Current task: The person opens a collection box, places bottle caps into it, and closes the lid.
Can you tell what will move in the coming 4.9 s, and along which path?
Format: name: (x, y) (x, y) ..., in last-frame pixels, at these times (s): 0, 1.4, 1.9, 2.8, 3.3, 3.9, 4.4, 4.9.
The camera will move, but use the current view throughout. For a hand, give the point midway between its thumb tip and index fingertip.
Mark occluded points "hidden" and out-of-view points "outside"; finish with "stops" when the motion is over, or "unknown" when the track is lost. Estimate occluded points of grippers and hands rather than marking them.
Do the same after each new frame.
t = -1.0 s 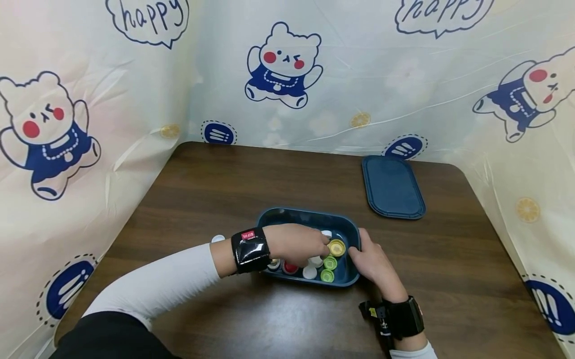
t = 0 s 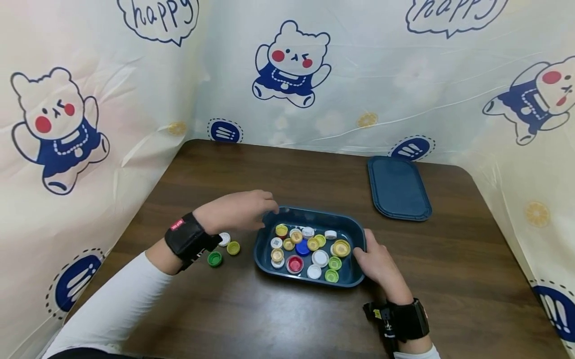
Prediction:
white bottle cap: (225, 238) (223, 239) (223, 240) (241, 223) (268, 223) (300, 239) (305, 251) (302, 249)
left hand: (261, 225) (218, 243) (218, 244) (238, 229) (264, 229) (296, 243) (301, 255) (299, 246)

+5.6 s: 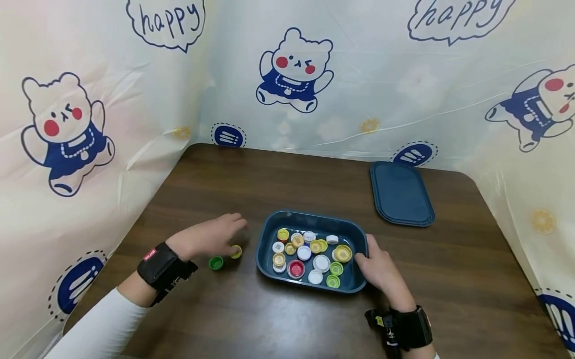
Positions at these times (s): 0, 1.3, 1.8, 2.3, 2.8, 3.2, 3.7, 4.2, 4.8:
yellow bottle cap: (235, 252) (235, 242) (257, 232) (276, 236) (287, 243) (287, 246) stops
left hand: (235, 240) (231, 248) (252, 237) (272, 243) (282, 250) (285, 251) (284, 251) (267, 233) (221, 247)

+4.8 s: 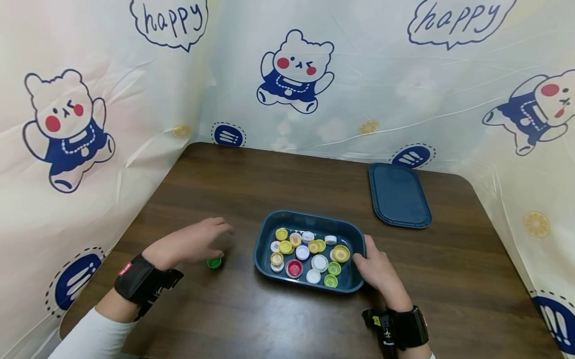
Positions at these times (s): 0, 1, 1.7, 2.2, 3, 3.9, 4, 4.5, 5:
dark green bottle cap: (214, 262) (214, 261) (214, 259) (217, 256) (246, 229) (317, 240) (322, 242) (324, 259) (321, 258)
left hand: (220, 245) (214, 266) (211, 266) (213, 262) (243, 236) (314, 246) (318, 248) (320, 263) (320, 257)

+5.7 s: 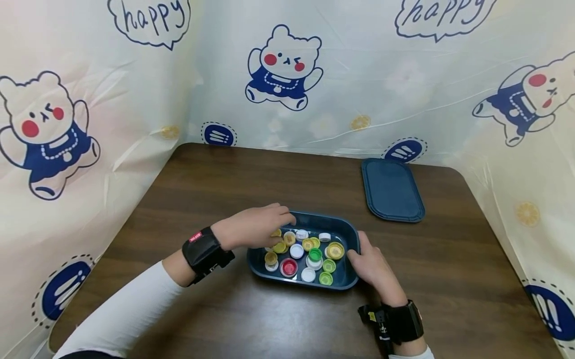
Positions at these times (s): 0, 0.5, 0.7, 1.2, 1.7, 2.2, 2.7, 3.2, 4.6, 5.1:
blue plastic box lid: (393, 189) (393, 189) (393, 189) (393, 189) (393, 189) (393, 189) (393, 189) (391, 191) (380, 164) (324, 202)
left hand: (280, 234) (254, 219) (252, 222) (250, 230) (247, 230) (248, 230) (248, 231) (247, 232) (249, 208) (255, 163)
right hand: (343, 243) (342, 243) (342, 243) (342, 243) (341, 244) (360, 217) (365, 206) (367, 207) (413, 172) (365, 189)

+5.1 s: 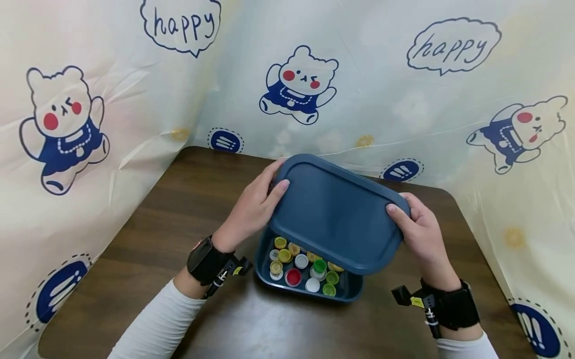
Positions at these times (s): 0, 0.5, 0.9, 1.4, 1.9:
blue plastic box lid: (337, 213) (319, 239) (313, 257) stops
left hand: (277, 172) (262, 208) (260, 231) (260, 233) (259, 237)
right hand: (381, 203) (365, 217) (353, 236) (349, 242) (349, 243)

